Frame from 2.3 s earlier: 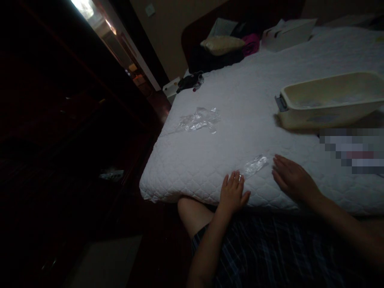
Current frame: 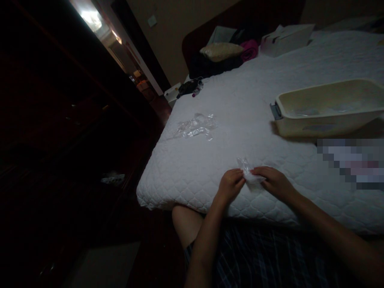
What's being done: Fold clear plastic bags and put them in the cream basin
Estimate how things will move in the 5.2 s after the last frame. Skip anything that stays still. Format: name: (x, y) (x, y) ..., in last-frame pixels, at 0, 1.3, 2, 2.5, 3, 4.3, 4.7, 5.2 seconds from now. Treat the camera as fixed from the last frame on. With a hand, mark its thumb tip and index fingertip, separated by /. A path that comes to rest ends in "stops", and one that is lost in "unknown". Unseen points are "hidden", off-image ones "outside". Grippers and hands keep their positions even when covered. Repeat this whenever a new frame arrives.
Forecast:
left hand: (245, 179)/(246, 174) (244, 171)/(245, 176) (243, 171)/(243, 174) (243, 172)/(241, 175) (248, 174)/(249, 171) (242, 175)/(242, 163) (246, 174)/(247, 170) (248, 171)/(249, 169)
right hand: (262, 179)/(251, 173) (253, 169)/(257, 177) (252, 171)/(254, 171) (252, 171)/(248, 168) (253, 170)/(249, 168) (259, 172)/(252, 168) (259, 173)/(254, 168) (260, 171)/(259, 163)

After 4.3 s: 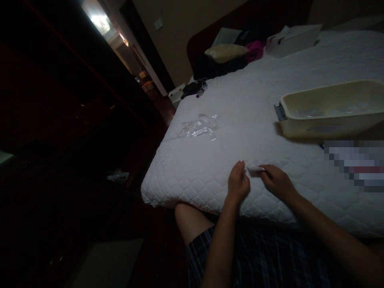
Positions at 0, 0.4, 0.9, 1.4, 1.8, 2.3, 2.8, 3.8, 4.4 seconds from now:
clear plastic bag: (254, 170) (256, 172) (257, 169) (262, 173) (263, 173) (343, 118) (349, 110) (336, 120) hidden
left hand: (244, 175)/(245, 163) (249, 175)/(250, 170) (251, 171)/(252, 169) (257, 171)/(256, 170) (256, 172)/(256, 172) (259, 175)/(261, 180) stops
right hand: (262, 172)/(255, 168) (262, 174)/(257, 169) (263, 171)/(262, 164) (265, 167)/(264, 167) (267, 165)/(264, 166) (347, 105)/(348, 111) (354, 101)/(349, 99) (331, 118)/(341, 118) (295, 129)/(289, 130)

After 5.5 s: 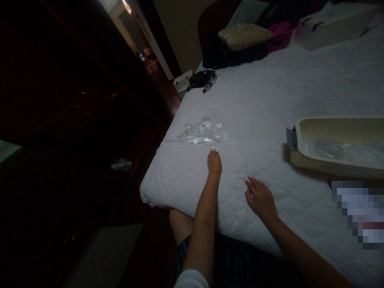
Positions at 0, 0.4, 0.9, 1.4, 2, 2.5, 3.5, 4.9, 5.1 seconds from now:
clear plastic bag: (214, 134) (224, 154) (232, 174) (238, 181) (243, 185) (241, 188) (244, 187) (227, 191) (231, 197)
left hand: (217, 155)/(219, 151) (226, 177)/(229, 175) (236, 210)/(240, 206) (235, 220)/(238, 213) (235, 191)/(236, 184) (231, 190)/(231, 189) (234, 193)/(229, 186) (214, 190)/(218, 187) (214, 194)/(217, 193)
right hand: (249, 189)/(245, 182) (248, 189)/(245, 182) (247, 192)/(242, 180) (246, 194)/(242, 190) (249, 194)/(248, 192) (251, 193)/(252, 193) (248, 196)/(243, 191) (237, 196)/(242, 197) (240, 195)/(243, 185)

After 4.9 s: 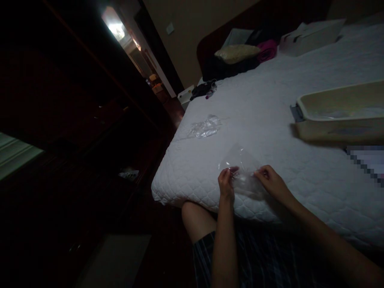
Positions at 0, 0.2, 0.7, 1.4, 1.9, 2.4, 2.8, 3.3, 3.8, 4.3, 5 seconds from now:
clear plastic bag: (243, 172) (247, 174) (259, 171) (275, 169) (266, 176) (264, 174) (262, 173) (265, 175) (265, 173) stops
left hand: (230, 169)/(233, 169) (231, 168)/(233, 170) (244, 162)/(248, 164) (250, 154)/(249, 164) (242, 160)/(242, 168) (237, 165)/(232, 165) (235, 171)/(231, 170) (238, 167)/(236, 156) (239, 168)/(234, 158) (238, 172)/(233, 161) (239, 182)/(245, 177)
right hand: (254, 171)/(259, 174) (257, 164)/(258, 160) (270, 156)/(265, 153) (293, 139)/(297, 146) (263, 148)/(271, 155) (259, 150)/(262, 152) (259, 148)/(264, 151) (245, 159)/(242, 150) (265, 161)/(262, 151) (280, 159)/(277, 150) (292, 148)/(291, 144)

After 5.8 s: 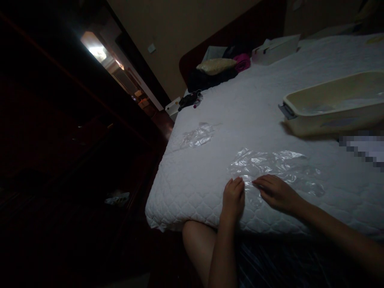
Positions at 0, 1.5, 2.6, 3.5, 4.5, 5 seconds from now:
left hand: (243, 189)/(247, 182) (244, 188)/(246, 184) (243, 186)/(245, 188) (242, 187)/(243, 187) (247, 190)/(250, 191) (246, 189)/(250, 186)
right hand: (262, 189)/(252, 185) (259, 189)/(257, 189) (259, 191)/(259, 190) (257, 191)/(251, 180) (271, 184)/(264, 179) (292, 188)/(283, 184)

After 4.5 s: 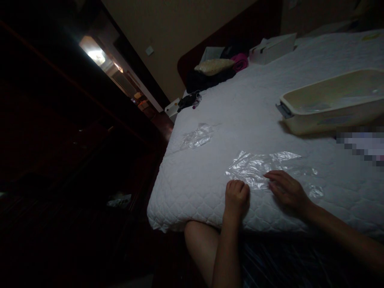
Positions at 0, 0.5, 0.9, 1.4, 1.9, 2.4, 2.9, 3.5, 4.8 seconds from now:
left hand: (247, 190)/(249, 190) (246, 189)/(249, 185) (262, 198)/(264, 193) (263, 195)/(264, 191) (264, 196)/(264, 193) (264, 196)/(265, 193) (265, 198)/(267, 191) (264, 197)/(266, 192) (270, 200)/(270, 192)
right hand: (270, 183)/(263, 178) (291, 186)/(281, 183) (292, 192)/(276, 189) (285, 193)/(274, 190) (287, 192)/(277, 189) (277, 183)/(273, 184) (275, 180)/(275, 173) (275, 185)/(271, 182) (295, 192)/(278, 189)

